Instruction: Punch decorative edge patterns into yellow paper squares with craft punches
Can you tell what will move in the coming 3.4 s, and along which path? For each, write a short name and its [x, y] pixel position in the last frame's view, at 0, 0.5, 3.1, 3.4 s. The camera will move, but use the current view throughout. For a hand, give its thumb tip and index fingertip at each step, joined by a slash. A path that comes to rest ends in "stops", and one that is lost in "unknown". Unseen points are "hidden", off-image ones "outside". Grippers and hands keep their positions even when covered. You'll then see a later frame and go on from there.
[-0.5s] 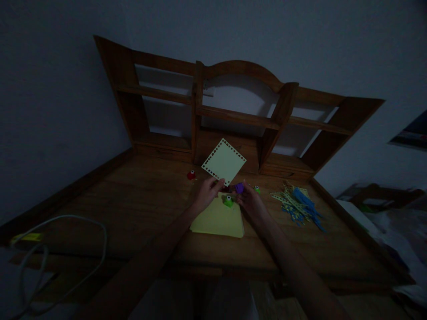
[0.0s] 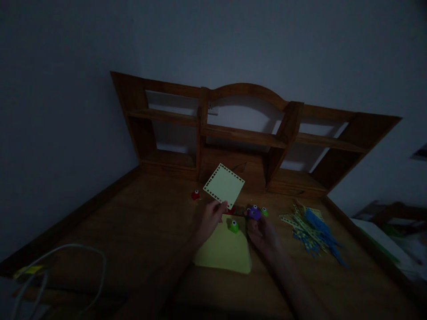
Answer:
yellow paper square with punched edges: [224, 186] [223, 187] [199, 185] [212, 187]
purple craft punch: [254, 213] [270, 209] hidden [266, 227]
left hand: [227, 202]/[226, 211] [227, 203]/[225, 213] [212, 194]/[213, 204] [219, 203]/[220, 209]
right hand: [253, 212]/[249, 212] [276, 206]/[272, 203] [240, 216]/[233, 204] [230, 220]/[228, 199]

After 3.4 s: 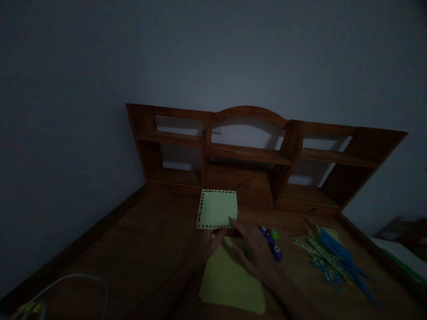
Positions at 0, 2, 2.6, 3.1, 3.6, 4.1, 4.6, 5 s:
red craft punch: hidden [243, 234] [243, 229] [245, 226] [248, 225] [246, 225] [242, 227] [243, 228]
left hand: [226, 227]/[227, 233] [217, 215]/[219, 222] [211, 212]/[214, 232] [215, 212]/[217, 236] [223, 221]/[222, 225] [228, 223]/[229, 233] stops
right hand: [238, 246]/[235, 223] [245, 236]/[240, 223] [243, 232]/[242, 225] [245, 230]/[245, 222] [243, 230]/[247, 219] [244, 232]/[244, 219] [242, 235]/[243, 223] [242, 235]/[243, 224]

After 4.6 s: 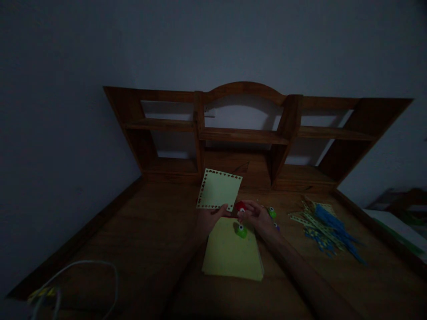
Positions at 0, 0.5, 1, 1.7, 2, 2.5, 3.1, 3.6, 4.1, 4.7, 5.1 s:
yellow paper square with punched edges: [220, 190] [221, 191] [221, 192] [222, 194] [225, 194] [224, 197] stops
red craft punch: [241, 208] [241, 209] [239, 210] [238, 212] stops
right hand: [240, 214]/[241, 204] [240, 215]/[241, 205] [239, 215]/[239, 206] [237, 220]/[236, 209] [237, 223]/[234, 211] [237, 221]/[235, 208] [238, 220]/[237, 210] [238, 218]/[235, 215] stops

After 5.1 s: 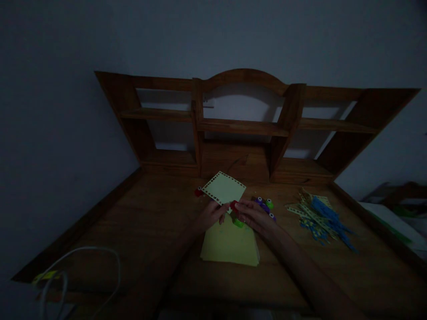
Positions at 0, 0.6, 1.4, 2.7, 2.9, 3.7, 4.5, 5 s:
yellow paper square with punched edges: [223, 189] [224, 192] [224, 189] [228, 190] [226, 189] [210, 184] [211, 183] [207, 182]
red craft punch: [235, 206] [234, 206] [233, 205] [234, 203] [233, 204] [247, 196] [246, 194] [252, 180]
left hand: [230, 205]/[228, 211] [229, 204]/[227, 215] [229, 204]/[226, 217] [229, 201]/[226, 216] [229, 200]/[225, 218] [214, 189]/[216, 206] [214, 190]/[217, 205] [211, 187]/[214, 203]
right hand: [236, 207]/[233, 205] [235, 206]/[232, 209] [233, 206]/[233, 208] [236, 204]/[233, 205] [236, 205]/[232, 205] [251, 190]/[242, 195] [249, 191]/[238, 194] [255, 182]/[249, 180]

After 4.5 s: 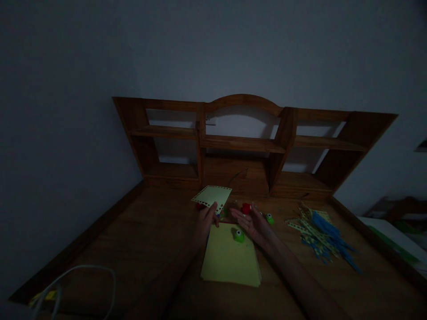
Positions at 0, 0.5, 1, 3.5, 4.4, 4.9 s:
yellow paper square with punched edges: [212, 197] [209, 196] [205, 194] [181, 189] [190, 190] [195, 191]
red craft punch: [246, 209] [252, 196] [259, 193] [241, 215] stops
red craft punch: [199, 206] hidden hidden [201, 205] [207, 209] [210, 212]
left hand: [216, 204]/[218, 220] [212, 202]/[215, 218] [210, 202]/[213, 218] [194, 198]/[200, 204] unknown
right hand: [250, 205]/[238, 209] [255, 197]/[249, 195] [260, 193]/[259, 192] [253, 217]/[250, 219] [246, 222]/[243, 223] [246, 223]/[243, 224]

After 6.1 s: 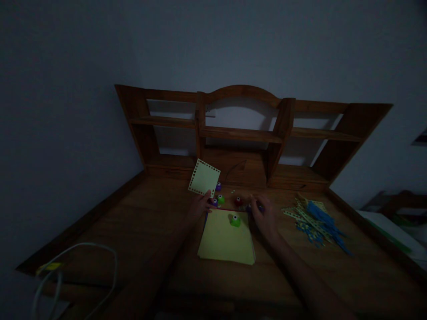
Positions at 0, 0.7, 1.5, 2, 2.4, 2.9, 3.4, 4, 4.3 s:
green craft punch: hidden hidden [266, 206] [266, 205] [265, 193] [260, 191] [252, 195] stops
right hand: [253, 198]/[249, 202] [265, 196]/[260, 189] [264, 205]/[268, 207] [266, 208]/[268, 206] [262, 197]/[268, 193] [259, 196]/[262, 186] [251, 201]/[253, 190] stops

